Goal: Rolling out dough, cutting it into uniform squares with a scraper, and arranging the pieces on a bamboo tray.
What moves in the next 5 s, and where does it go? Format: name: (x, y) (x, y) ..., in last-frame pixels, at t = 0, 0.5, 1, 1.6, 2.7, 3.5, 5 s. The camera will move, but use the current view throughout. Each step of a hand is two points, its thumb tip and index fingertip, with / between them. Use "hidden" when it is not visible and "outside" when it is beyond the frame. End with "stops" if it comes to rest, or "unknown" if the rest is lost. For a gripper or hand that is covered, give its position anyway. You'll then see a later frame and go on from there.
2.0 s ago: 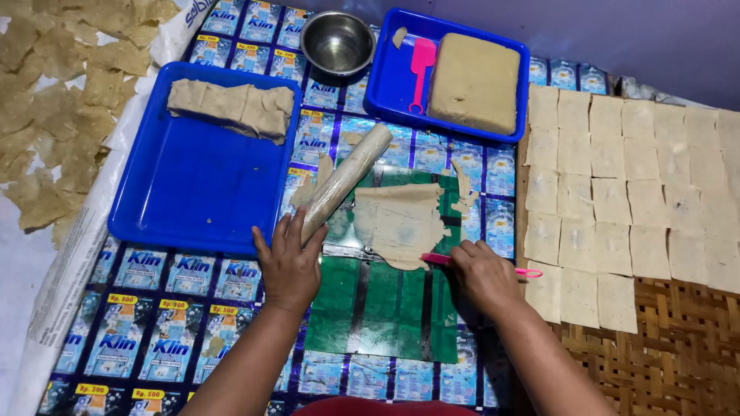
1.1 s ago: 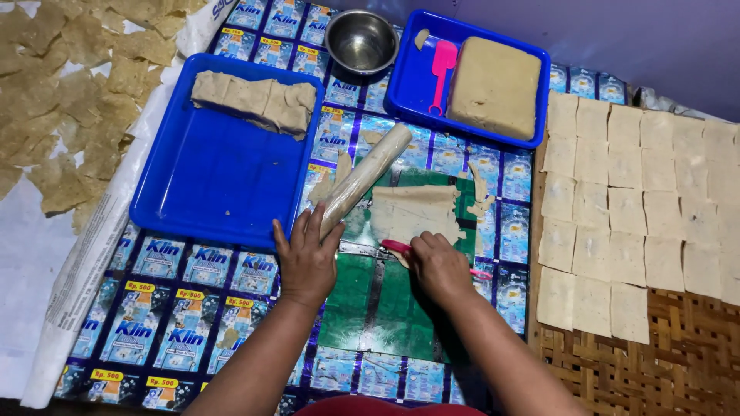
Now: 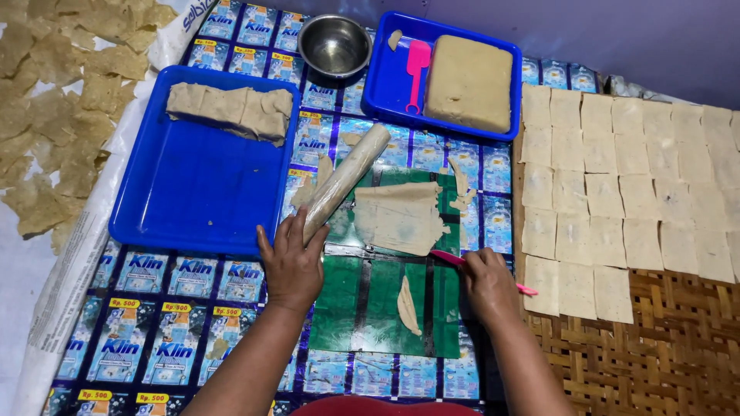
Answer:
pink plastic scraper: (480, 272) (470, 254) (448, 249) (443, 293) (433, 284) (506, 238) (384, 301)
thin dough sliver: hidden hidden (407, 255) (417, 298) stops
right hand: (464, 269)/(466, 266) (459, 257)/(456, 256) (431, 251)/(429, 250) (443, 295)/(447, 294) (430, 268)/(441, 264) (492, 236)/(485, 235) (381, 284)/(394, 278)

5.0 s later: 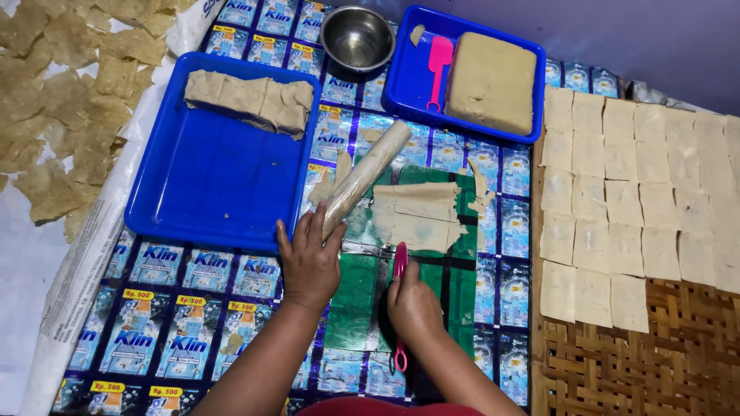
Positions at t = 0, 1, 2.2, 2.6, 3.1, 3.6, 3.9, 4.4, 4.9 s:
pink plastic scraper: (400, 300) (409, 254) (469, 271) (448, 277) (423, 263) (424, 274) (457, 274) (475, 263) (475, 263)
thin dough square: hidden hidden (424, 238) (424, 238) (413, 242) (414, 240) (411, 240) (514, 283) (652, 312)
left hand: (335, 245)/(341, 223) (337, 241)/(347, 225) (336, 243)/(346, 230) (368, 257)/(388, 233) (394, 225)/(416, 237) (381, 218)/(404, 234) (404, 239)/(406, 227) (503, 261)/(508, 260) (641, 287)/(648, 283)
right hand: (397, 284)/(410, 278) (404, 236)/(414, 232) (470, 263)/(464, 275) (447, 269)/(446, 278) (422, 284)/(431, 285) (423, 305)/(428, 274) (446, 298)/(459, 275) (546, 300)/(530, 287) (653, 336)/(661, 335)

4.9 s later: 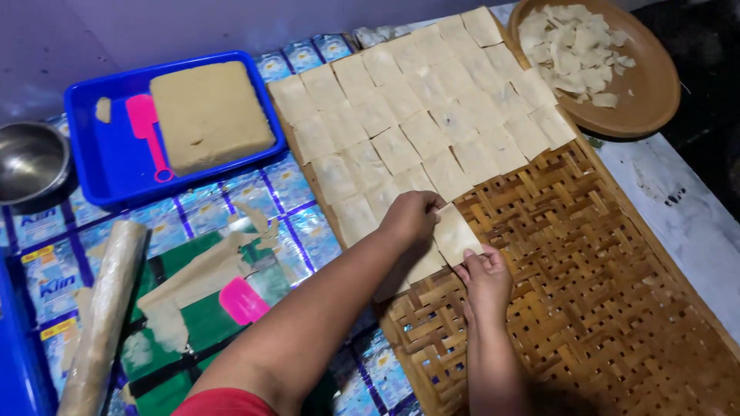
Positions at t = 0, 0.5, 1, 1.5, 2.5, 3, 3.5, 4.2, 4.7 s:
pink plastic scraper: (254, 313) (254, 313) (254, 313) (254, 313) (290, 291) (281, 283) (269, 236) (256, 237) (285, 210)
plastic-wrapped rolling pin: (104, 318) (104, 318) (104, 318) (104, 318) (100, 319) (61, 336) (61, 336) (61, 336) (68, 329)
flattened dough sheet: (194, 281) (194, 281) (194, 281) (194, 281) (194, 281) (194, 281) (194, 281) (196, 262) (172, 285)
thin dough square: (456, 235) (470, 218) (474, 218) (452, 223) stops
leaf-shaped dough scrap: (306, 380) (306, 380) (306, 380) (306, 380) (306, 380) (312, 378) (273, 328) (214, 252) (193, 272)
left hand: (438, 218)/(442, 210) (453, 200)/(455, 188) (459, 194)/(458, 188) (327, 258)/(328, 241) (128, 363)/(82, 338) (266, 409)/(272, 395) (210, 280)/(206, 272) (189, 288)/(189, 265) (107, 299)/(83, 272)
right hand: (471, 253)/(477, 246) (487, 236)/(499, 231) (495, 244)/(505, 233) (426, 309)/(430, 294) (322, 318)/(322, 301) (314, 306)/(316, 299) (302, 260)/(305, 254) (214, 273)/(223, 266) (296, 227)/(284, 216)

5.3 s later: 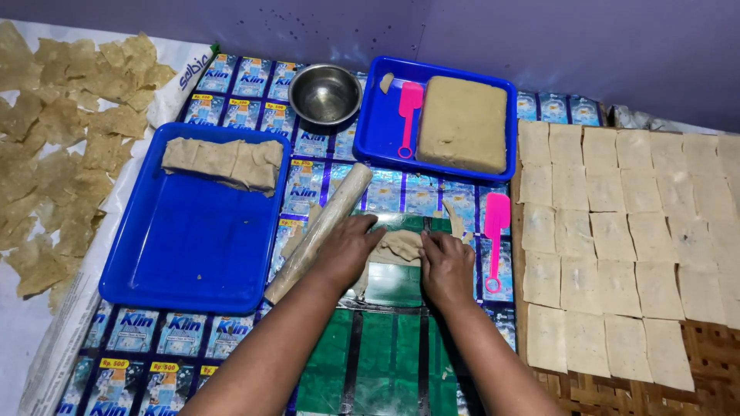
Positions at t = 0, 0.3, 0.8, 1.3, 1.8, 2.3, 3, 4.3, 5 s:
plastic-wrapped rolling pin: (318, 232) (318, 230) (408, 241) (400, 238) (399, 237) (398, 241) (397, 247) (395, 260) (390, 282)
left hand: (373, 245)/(384, 232) (332, 240)/(318, 207) (396, 245)/(381, 227) (361, 210)/(355, 217) (359, 207)/(354, 214) (359, 214)/(354, 219) (357, 222)/(353, 224) (355, 221)/(353, 191) (351, 261)/(346, 233)
right hand: (421, 249)/(419, 233) (440, 251)/(445, 225) (436, 226)/(447, 234) (438, 220)/(441, 227) (436, 220)/(441, 226) (439, 225)/(443, 232) (438, 233)/(445, 239) (429, 226)/(431, 194) (426, 263)/(424, 229)

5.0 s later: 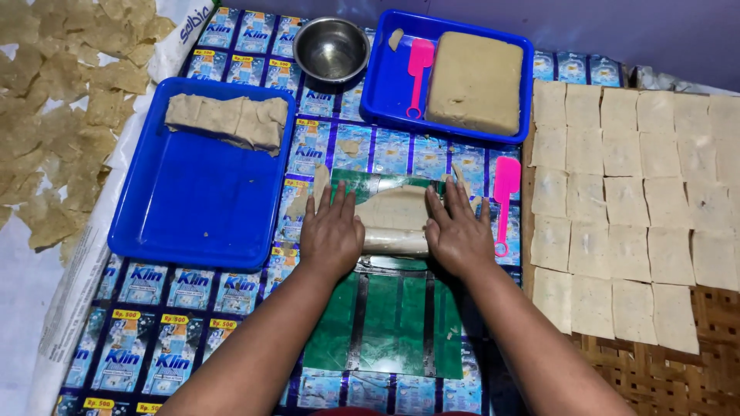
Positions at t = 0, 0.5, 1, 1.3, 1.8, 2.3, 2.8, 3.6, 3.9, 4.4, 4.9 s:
plastic-wrapped rolling pin: (394, 242) (393, 250) (397, 236) (399, 241) (392, 253) (398, 216) (399, 252) (404, 277) (396, 308) (390, 312) (398, 261)
small ragged dough scrap: hidden hidden hidden hidden (444, 203) (444, 203) (444, 203) (460, 207) (462, 220) stops
left hand: (356, 220)/(351, 193) (352, 230)/(347, 203) (358, 204)/(352, 180) (358, 210)/(352, 183) (354, 241)/(348, 211) (365, 158)/(354, 136) (364, 234)/(360, 202) (363, 283)/(361, 254) (352, 310)/(354, 282) (354, 318)/(354, 288) (374, 265)/(368, 232)
right hand: (431, 222)/(430, 190) (431, 232)/(437, 201) (434, 208)/(440, 176) (435, 212)/(443, 181) (430, 239)/(439, 210) (437, 161)/(442, 136) (449, 236)/(459, 208) (463, 211)/(466, 206) (475, 219)/(482, 215) (438, 255)/(441, 256) (447, 244)/(455, 219)

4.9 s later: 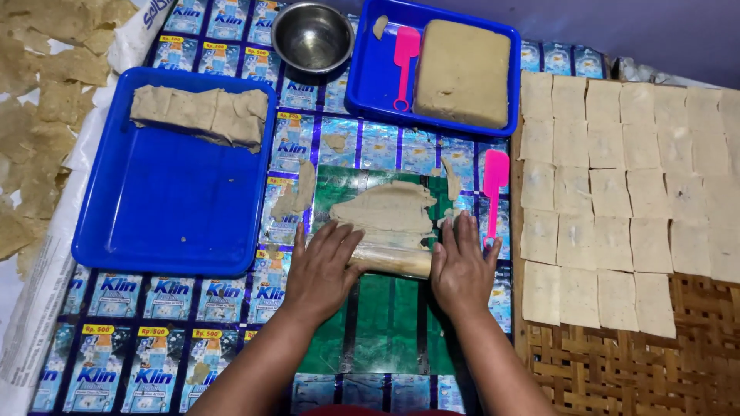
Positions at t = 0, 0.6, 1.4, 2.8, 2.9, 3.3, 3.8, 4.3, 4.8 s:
plastic-wrapped rolling pin: (391, 260) (388, 256) (400, 234) (387, 257) (386, 245) (385, 262) (388, 209) (383, 235) (385, 264)
left hand: (367, 265)/(361, 232) (358, 254)/(353, 221) (375, 208)/(364, 184) (357, 259)/(354, 224) (360, 229)/(353, 201) (350, 272)/(341, 239) (358, 157)/(345, 137) (348, 218)/(338, 189) (353, 281)/(333, 242)
right hand: (439, 243)/(446, 218) (430, 247)/(446, 217) (450, 197)/(458, 193) (416, 267)/(435, 232) (414, 240)/(435, 208) (411, 280)/(437, 244) (415, 160)/(425, 134) (419, 221)/(435, 191) (414, 286)/(438, 249)

